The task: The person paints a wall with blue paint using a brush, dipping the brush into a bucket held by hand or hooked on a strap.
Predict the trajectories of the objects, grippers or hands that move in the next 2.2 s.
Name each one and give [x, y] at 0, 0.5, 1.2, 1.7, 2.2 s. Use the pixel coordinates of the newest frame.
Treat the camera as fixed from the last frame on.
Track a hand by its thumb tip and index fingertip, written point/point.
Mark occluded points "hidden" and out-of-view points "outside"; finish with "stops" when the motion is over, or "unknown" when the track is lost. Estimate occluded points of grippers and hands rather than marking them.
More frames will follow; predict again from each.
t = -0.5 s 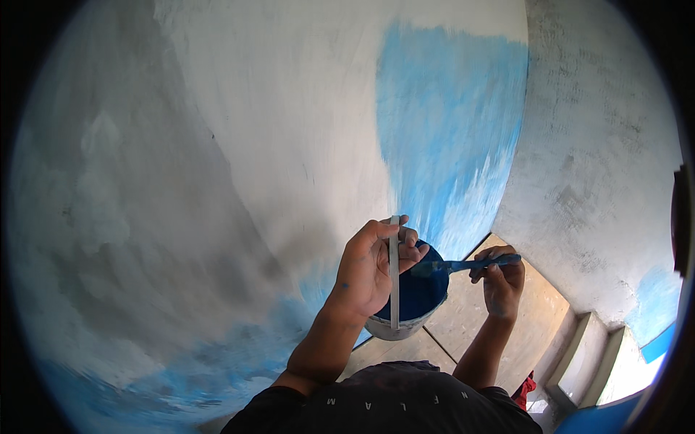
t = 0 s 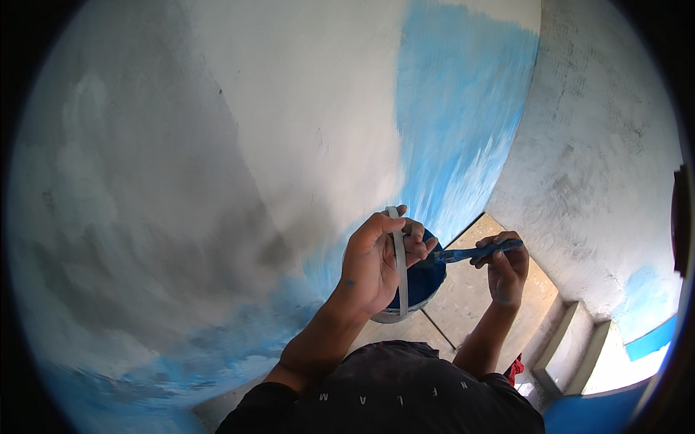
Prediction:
gray bucket of blue paint: [408, 278] [387, 270] [393, 252] [348, 291] [267, 327]
blue paintbrush: [474, 253] [471, 244] [474, 178] [332, 49] [253, 139]
left hand: [391, 217]/[411, 214] [394, 222]/[401, 227] [407, 193]/[390, 183] [337, 203]/[338, 187] [209, 256]/[209, 230]
right hand: [496, 249]/[495, 239] [495, 244]/[493, 234] [503, 185]/[500, 178] [328, 67]/[322, 44] [268, 143]/[248, 132]

